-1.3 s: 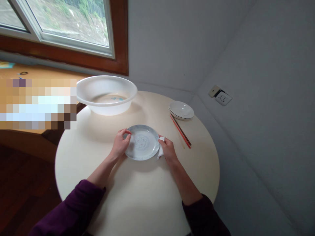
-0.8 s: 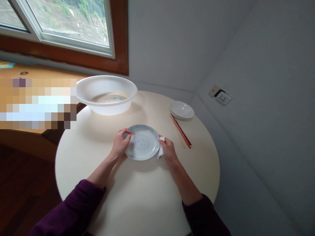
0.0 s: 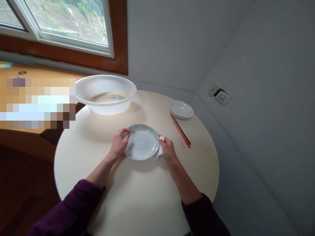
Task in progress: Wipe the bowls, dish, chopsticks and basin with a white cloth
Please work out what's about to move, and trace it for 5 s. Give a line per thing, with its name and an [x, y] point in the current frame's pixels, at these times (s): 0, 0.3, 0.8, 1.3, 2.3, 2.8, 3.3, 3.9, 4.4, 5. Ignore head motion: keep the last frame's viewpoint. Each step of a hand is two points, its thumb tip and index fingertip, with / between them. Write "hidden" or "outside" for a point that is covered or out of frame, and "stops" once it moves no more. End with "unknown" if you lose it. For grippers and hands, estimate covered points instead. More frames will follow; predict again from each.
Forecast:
blue-grey patterned dish: [141, 142] [141, 142] [141, 142] [141, 142] [140, 143] [139, 142] [139, 142] [148, 125] [151, 113] [151, 112]
small white cloth: [160, 148] [160, 148] [161, 146] [164, 143] [161, 143] [146, 160] [145, 161] [151, 138] [152, 124] [155, 123]
left hand: [130, 134]/[131, 134] [129, 133]/[130, 133] [126, 132]/[129, 131] [126, 131]/[128, 131] [124, 130]/[126, 131] [123, 129]/[124, 130] stops
right hand: [157, 139]/[156, 135] [159, 138]/[156, 135] [162, 137]/[158, 135] [168, 134]/[166, 130] [163, 136]/[158, 137] [141, 157]/[140, 158] [137, 160]/[142, 162] [145, 137]/[149, 138] [148, 122]/[150, 123] [154, 118]/[153, 121]

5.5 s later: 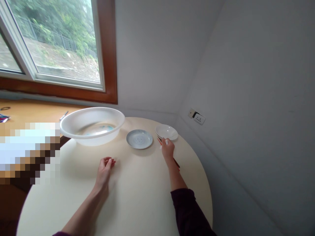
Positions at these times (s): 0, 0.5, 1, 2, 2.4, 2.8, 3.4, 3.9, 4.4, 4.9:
small white cloth: [166, 142] [173, 140] [173, 139] [173, 146] [174, 146] [174, 146] [174, 138] [176, 135] [159, 166] [141, 185]
plain white bowl: [167, 132] [167, 132] [167, 132] [167, 133] [167, 133] [167, 133] [167, 132] [169, 129] [142, 147] [124, 164]
left hand: [111, 158]/[111, 158] [112, 158]/[111, 159] [112, 158]/[111, 158] [112, 158]/[111, 158] [112, 158]/[111, 158] [113, 158]/[112, 159] [113, 158]/[112, 158] [110, 158]/[111, 158] [122, 159]/[132, 158] [112, 159]/[128, 154]
right hand: [163, 139]/[161, 143] [170, 142]/[171, 138] [170, 141]/[171, 140] [169, 141]/[169, 141] [169, 140]/[169, 141] [170, 139]/[169, 140] [170, 136]/[170, 137] [172, 132]/[172, 132] [153, 161]/[152, 159] [136, 180]/[132, 178]

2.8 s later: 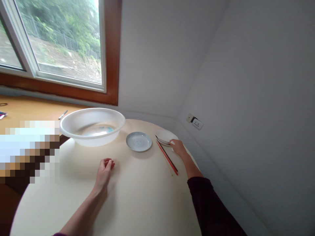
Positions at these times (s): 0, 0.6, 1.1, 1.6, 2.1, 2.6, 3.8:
small white cloth: [173, 149] [173, 142] [175, 139] [159, 169] [141, 187] [152, 178] [162, 171]
plain white bowl: [166, 136] [166, 136] [168, 133] [142, 150] [125, 166] [121, 166] [125, 167]
left hand: [112, 159]/[111, 160] [112, 159]/[111, 160] [110, 159]/[110, 160] [122, 160]/[131, 160] [112, 160]/[128, 156] [109, 161]/[124, 157] [113, 161]/[123, 156]
right hand: [169, 142]/[168, 143] [169, 140]/[169, 140] [171, 135]/[171, 136] [153, 164]/[152, 161] [136, 182]/[132, 180] [151, 171]/[146, 165] [166, 157]/[166, 161]

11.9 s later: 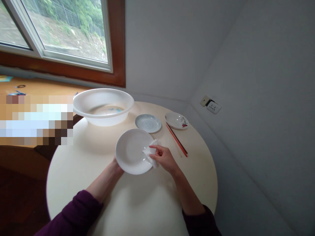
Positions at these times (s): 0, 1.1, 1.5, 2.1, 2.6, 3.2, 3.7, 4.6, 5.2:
plain white bowl: [136, 151] [137, 152] [137, 152] [139, 144] [140, 145] [140, 148] [141, 150] [142, 146] [141, 149]
right hand: [150, 155]/[148, 147] [150, 152]/[154, 144] [151, 150]/[151, 151] [148, 149]/[149, 152] [148, 151]/[151, 155] stops

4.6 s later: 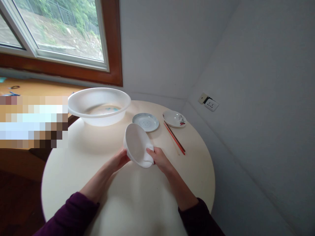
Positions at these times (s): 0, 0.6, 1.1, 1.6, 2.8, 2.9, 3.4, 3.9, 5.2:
left hand: [125, 149]/[137, 144] [120, 141]/[139, 144] [132, 157]/[138, 140] [131, 154]/[133, 134] [124, 141]/[139, 144] [124, 141]/[140, 145] [130, 159]/[140, 149] [132, 154]/[138, 145] [125, 146]/[138, 144]

